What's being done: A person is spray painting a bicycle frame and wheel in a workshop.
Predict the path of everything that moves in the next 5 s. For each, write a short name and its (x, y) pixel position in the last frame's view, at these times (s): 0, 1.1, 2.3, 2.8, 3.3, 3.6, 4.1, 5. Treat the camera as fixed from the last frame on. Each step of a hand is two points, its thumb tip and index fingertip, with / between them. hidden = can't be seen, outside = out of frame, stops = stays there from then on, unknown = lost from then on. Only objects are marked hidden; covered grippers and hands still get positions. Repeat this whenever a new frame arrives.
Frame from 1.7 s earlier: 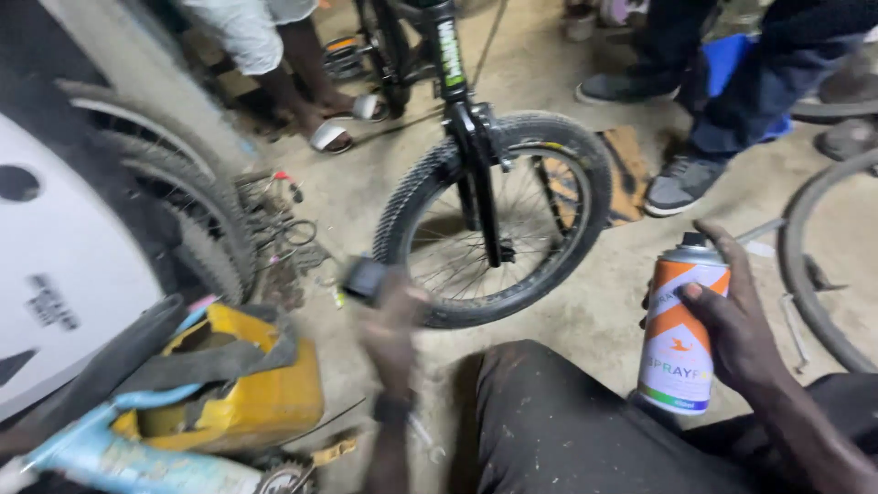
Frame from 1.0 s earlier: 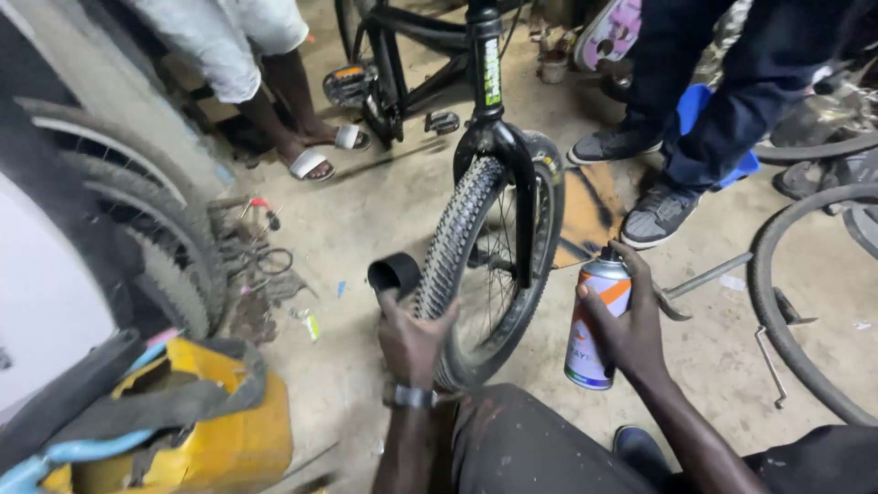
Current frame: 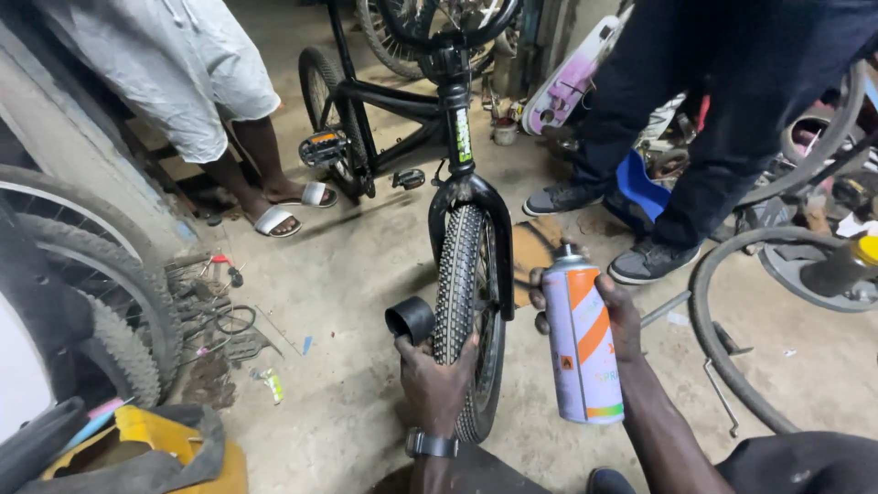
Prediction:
orange and white spray paint can: (582, 340) (545, 267) (556, 271) (517, 251) (532, 242) (508, 258) (533, 252) (552, 333)
black plastic can cap: (409, 320) (425, 328) stops
left hand: (475, 334)/(410, 329) (497, 334)/(427, 336) (499, 335)/(435, 339) (499, 335)/(434, 337) (499, 334)/(434, 338) (497, 332)/(434, 336) (496, 331)/(426, 335) (507, 331)/(447, 336)
right hand: (605, 276)/(563, 252) (526, 239)/(554, 198) (534, 247)/(566, 208) (498, 234)/(521, 191) (510, 226)/(536, 187) (489, 248)/(510, 204) (512, 237)/(535, 197) (535, 323)/(557, 295)

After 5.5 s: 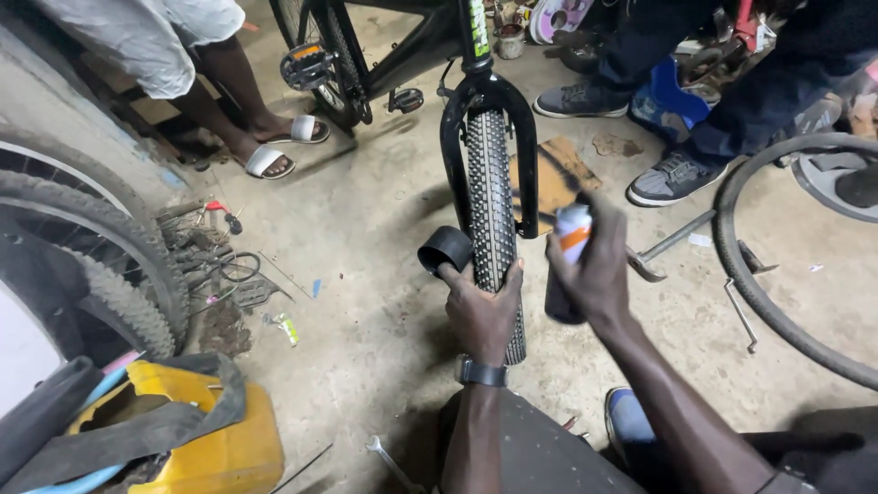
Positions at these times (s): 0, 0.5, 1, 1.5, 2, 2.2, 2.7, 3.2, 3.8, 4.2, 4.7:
orange and white spray paint can: (568, 261) (545, 259) (561, 258) (553, 294) (576, 236) (569, 261) (549, 290) (651, 172) (654, 154) (730, 215) (648, 312)
black plastic can cap: (446, 251) (448, 264) (449, 263) (446, 263) (427, 273) (393, 287) (385, 280) (340, 284) (340, 276) (394, 277) (519, 275)
black BMX bicycle: (481, 89) (479, 94) (483, 92) (480, 93) (471, 88) (451, 101) (443, 101) (422, 127) (398, 146) (457, 118) (448, 114)
left hand: (526, 262)/(464, 263) (523, 274)/(462, 274) (521, 279)/(455, 276) (522, 276)/(451, 274) (500, 294)/(439, 291) (465, 299)/(413, 301) (448, 294)/(397, 298) (392, 291)/(351, 297) (386, 260)/(346, 280) (424, 271)/(414, 279) (602, 260)/(523, 283)
right hand: (552, 237)/(587, 189) (529, 268)/(549, 224) (542, 261)/(572, 220) (537, 296)/(559, 259) (560, 239)/(586, 194) (554, 262)/(582, 219) (535, 295)/(556, 253) (616, 145)/(615, 106) (627, 134)/(600, 116) (682, 213)/(646, 178) (605, 321)/(578, 324)

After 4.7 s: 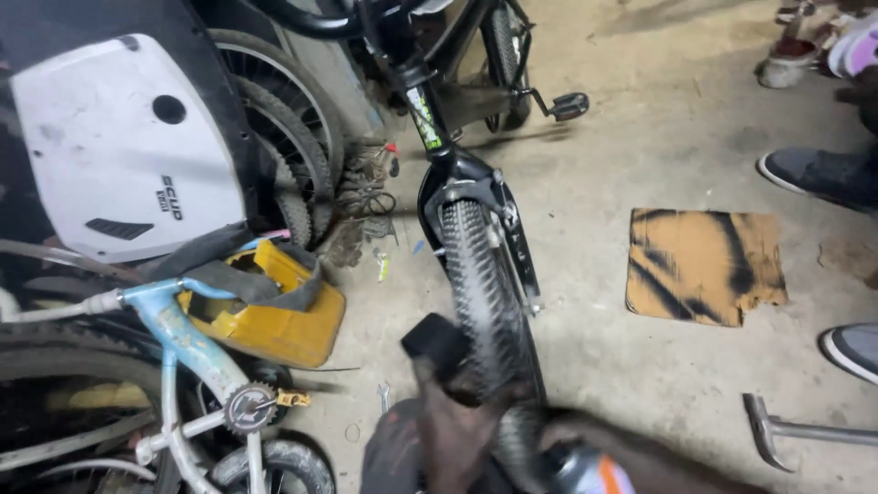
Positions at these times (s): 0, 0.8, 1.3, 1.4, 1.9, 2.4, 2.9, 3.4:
orange and white spray paint can: (593, 471) (538, 350) (485, 331) (487, 326) (490, 337) (488, 342) (487, 320) (506, 336)
black plastic can cap: (435, 343) (322, 322) (316, 303) (322, 298) (326, 293) (326, 291) (324, 297) (332, 295)
black BMX bicycle: (450, 167) (421, 186) (407, 181) (415, 176) (419, 175) (418, 173) (420, 176) (431, 177)
left hand: (523, 383)/(447, 352) (381, 362)/(331, 325) (380, 338)/(338, 309) (378, 339)/(335, 310) (374, 334)/(333, 311) (378, 339)/(337, 314) stops
right hand: (535, 442)/(516, 424) (508, 317)/(529, 274) (468, 310)/(488, 274) (463, 306)/(481, 269) (473, 320)/(490, 289) (473, 329)/(488, 297) (473, 308)/(490, 276) (488, 325)/(507, 291)

